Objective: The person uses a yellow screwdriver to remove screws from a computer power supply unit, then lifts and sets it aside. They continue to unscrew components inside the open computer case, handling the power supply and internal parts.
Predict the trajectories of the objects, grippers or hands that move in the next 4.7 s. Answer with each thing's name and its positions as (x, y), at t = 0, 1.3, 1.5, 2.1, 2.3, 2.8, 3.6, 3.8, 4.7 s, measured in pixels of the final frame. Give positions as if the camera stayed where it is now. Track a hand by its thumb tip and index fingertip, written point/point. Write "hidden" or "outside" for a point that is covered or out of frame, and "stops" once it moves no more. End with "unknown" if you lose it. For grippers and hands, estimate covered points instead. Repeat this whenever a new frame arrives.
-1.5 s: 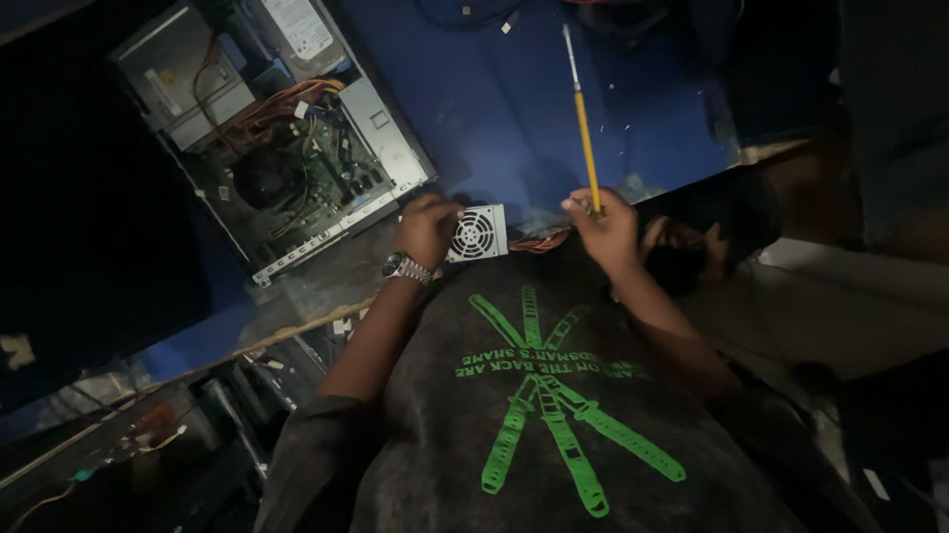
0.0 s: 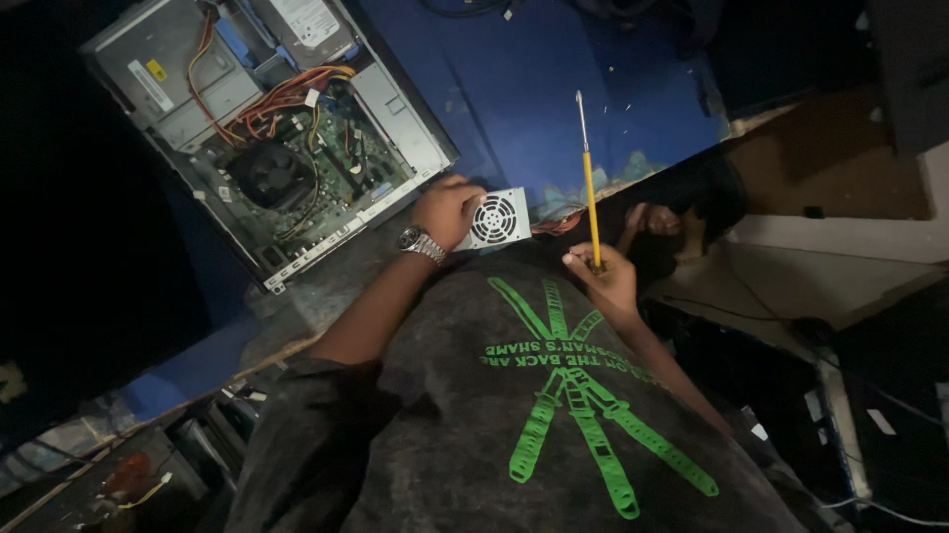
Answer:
yellow screwdriver: (590, 190) (585, 190) (583, 190) (581, 189) (578, 189) (574, 190) (568, 190) (568, 190) (570, 183)
left hand: (489, 191)/(490, 190) (480, 246)/(493, 189) (491, 237)/(475, 175) (486, 247)/(489, 194) (491, 251)/(493, 194) (492, 251)/(492, 197) (491, 253)/(493, 194) (488, 263)/(489, 185) (475, 254)/(463, 195)

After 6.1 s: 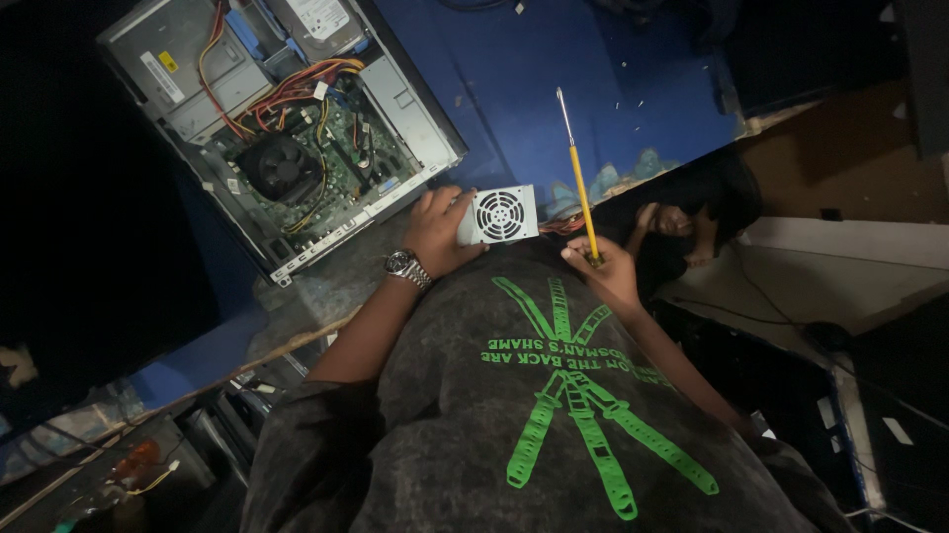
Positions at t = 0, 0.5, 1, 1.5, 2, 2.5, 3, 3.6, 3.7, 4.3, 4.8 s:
yellow screwdriver: (580, 182) (575, 183) (597, 146) (564, 133) (544, 178) (556, 239) (564, 249) (656, 249) (668, 249) (574, 253) (557, 257)
small metal screw: hidden hidden hidden (534, 226) (456, 170) (427, 184) (429, 204) (469, 232) (481, 239) hidden hidden
left hand: (482, 250)/(474, 190) (481, 256)/(469, 186) (522, 249)/(528, 215) (526, 236)/(527, 221) (443, 186)/(445, 178) (419, 191)/(412, 183) (422, 208)/(415, 203) (458, 232)/(465, 221) (473, 241)/(479, 232) (483, 248)/(492, 244) (486, 236)/(497, 234)
right hand: (562, 249)/(566, 242) (561, 251)/(564, 243) (571, 231)/(560, 226) (548, 224)/(545, 223) (582, 266)/(565, 232) (606, 285)/(597, 277) (627, 293)/(609, 267) (872, 267)/(757, 286) (841, 246)/(751, 266) (585, 267)/(576, 259) (546, 276)/(548, 259)

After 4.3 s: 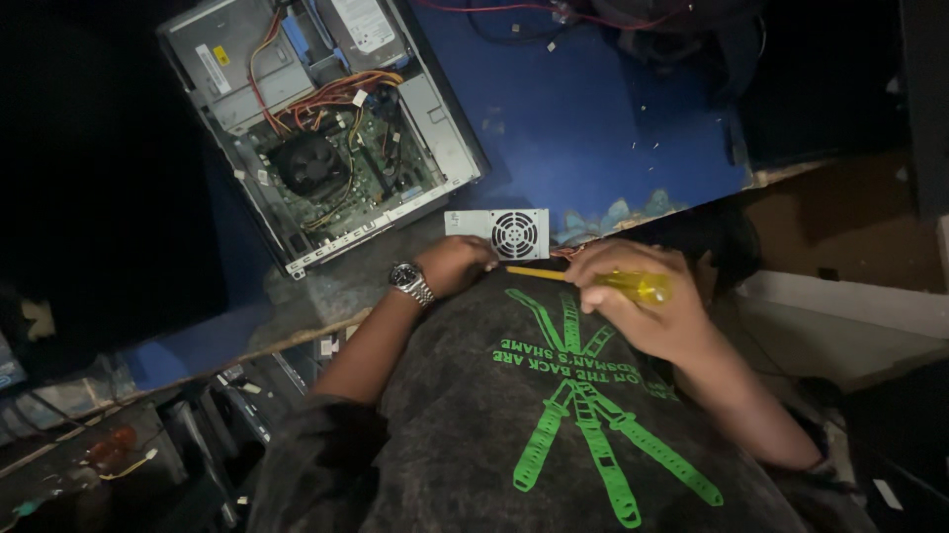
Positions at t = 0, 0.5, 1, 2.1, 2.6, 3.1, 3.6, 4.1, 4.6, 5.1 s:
yellow screwdriver: (581, 278) (564, 280) (564, 280) (558, 251) (546, 274) (555, 279) (544, 255) (523, 273) (537, 277) (530, 269)
left hand: (489, 269)/(497, 266) (492, 258)/(504, 256) (490, 259)/(503, 259) (537, 275)/(539, 253) (525, 271)/(528, 263) (487, 226)/(508, 196) (494, 236)/(503, 199) stops
right hand: (591, 293)/(582, 284) (552, 298)/(555, 282) (547, 302)/(551, 283) (551, 280)/(590, 244) (551, 307)/(519, 257) (545, 287)/(585, 290) (592, 241)/(560, 223) (566, 292)/(592, 324) (590, 339)/(627, 323) (585, 317)/(617, 316)

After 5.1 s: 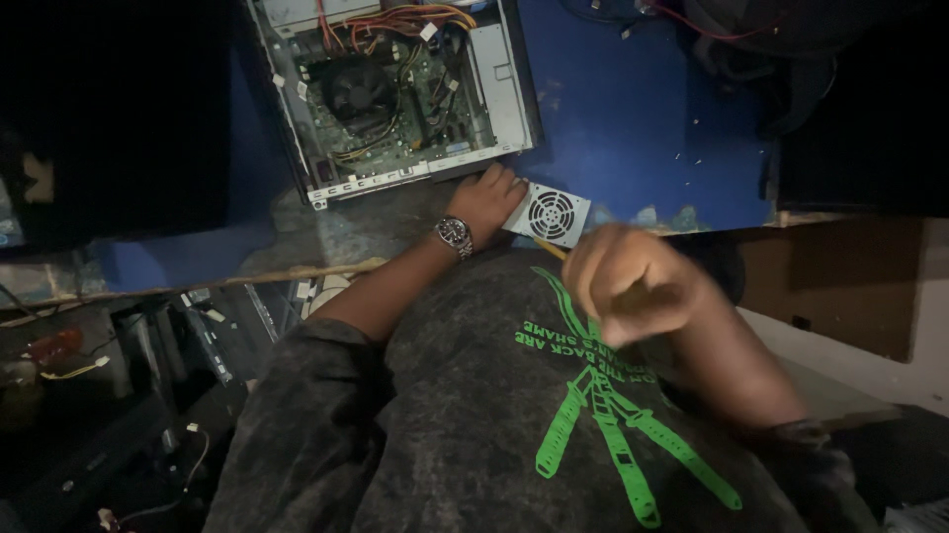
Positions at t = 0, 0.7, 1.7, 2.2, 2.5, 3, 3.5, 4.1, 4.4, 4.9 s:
yellow screwdriver: (559, 253) (552, 255) (573, 230) (603, 249) (610, 247) (572, 228) (608, 258) (571, 219) (581, 225) (581, 219)
grey power supply unit: (541, 212) (533, 214) (514, 211) (519, 208) (514, 204) (512, 206) (521, 204) stops
left hand: (510, 215)/(529, 179) (506, 203)/(519, 180) (495, 194)/(506, 180) (494, 203)/(506, 177) (496, 205)/(506, 173) (494, 196)/(507, 172) (496, 194)/(506, 169) (500, 197)/(511, 167) (502, 199)/(509, 168) (503, 190)/(513, 169)
right hand: (608, 313)/(632, 319) (571, 315)/(619, 329) (618, 199)/(606, 246) (590, 222)/(590, 270) (596, 282)/(613, 277) (613, 207)/(612, 252) (598, 242)/(609, 287) (602, 195)/(620, 226) (619, 205)/(612, 232) (631, 174)/(623, 226)

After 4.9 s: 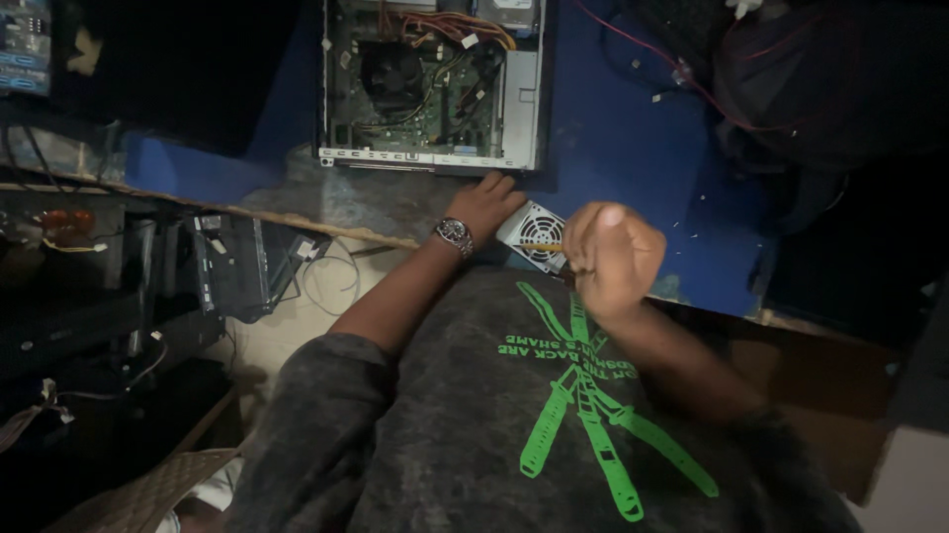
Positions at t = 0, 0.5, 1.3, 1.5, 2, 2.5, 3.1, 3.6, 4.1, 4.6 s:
yellow screwdriver: (553, 247) (528, 257) (539, 255) (572, 270) (677, 338) (569, 273) (574, 243) (569, 245) (635, 322) (630, 300)
left hand: (512, 213)/(527, 196) (514, 210)/(527, 195) (504, 229)/(519, 201) (498, 236)/(517, 203) (504, 274)/(524, 196) (492, 257)/(513, 196) (500, 267)/(520, 192) (501, 263)/(519, 199) (485, 263)/(507, 202) (488, 264)/(507, 204)
right hand: (608, 219)/(592, 267) (549, 285)/(582, 315) (596, 247)/(584, 298) (676, 285)/(650, 325) (553, 269)/(568, 275) (541, 269)/(546, 270) (543, 217)/(554, 229) (536, 215)/(549, 240) (630, 230)/(644, 246) (653, 246)/(660, 250)

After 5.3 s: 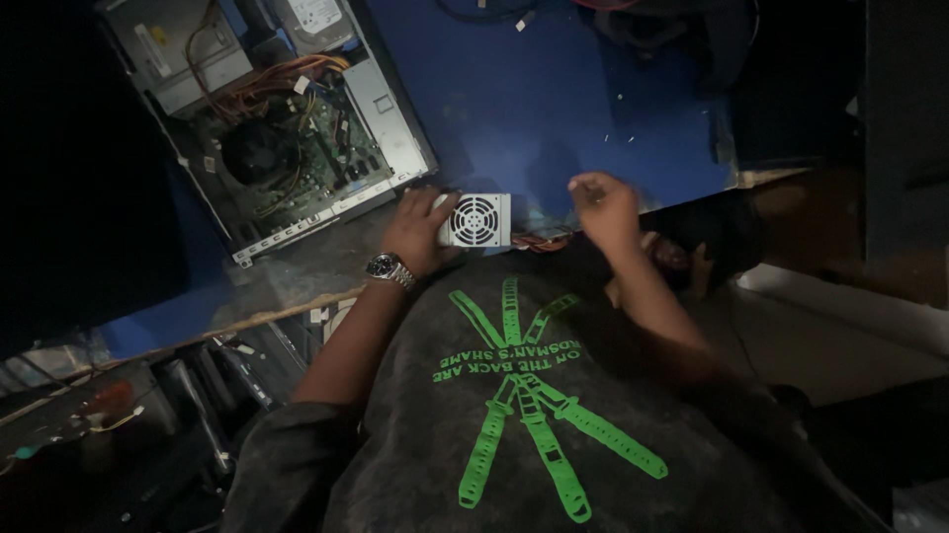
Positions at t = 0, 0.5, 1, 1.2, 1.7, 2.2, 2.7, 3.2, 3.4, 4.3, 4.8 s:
yellow screwdriver: (596, 192) (573, 211) (580, 267) (576, 262) (619, 246) (602, 239) (593, 233) (594, 229) (586, 227) (522, 257) (517, 250)
small metal screw: hidden hidden (527, 241) (520, 243) (450, 177) (466, 178) (465, 179) (462, 177) (457, 173) (478, 207) (474, 208)
left hand: (464, 251)/(460, 189) (468, 246)/(460, 180) (509, 242)/(524, 234) (505, 240)/(518, 228) (434, 183)/(441, 173) (451, 179)/(458, 172) (451, 180)/(460, 172) (452, 180)/(460, 170) (447, 176)/(455, 164) (478, 194)/(490, 193) (479, 202)/(490, 200)
right hand: (568, 175)/(566, 174) (539, 205)/(536, 199) (532, 255)/(525, 243) (524, 253)/(519, 239) (797, 332)/(790, 328) (794, 321)/(785, 328) (805, 297)/(774, 316) (809, 295)/(770, 303) (729, 302)/(755, 292) (549, 315)/(578, 328) (543, 314)/(577, 321)

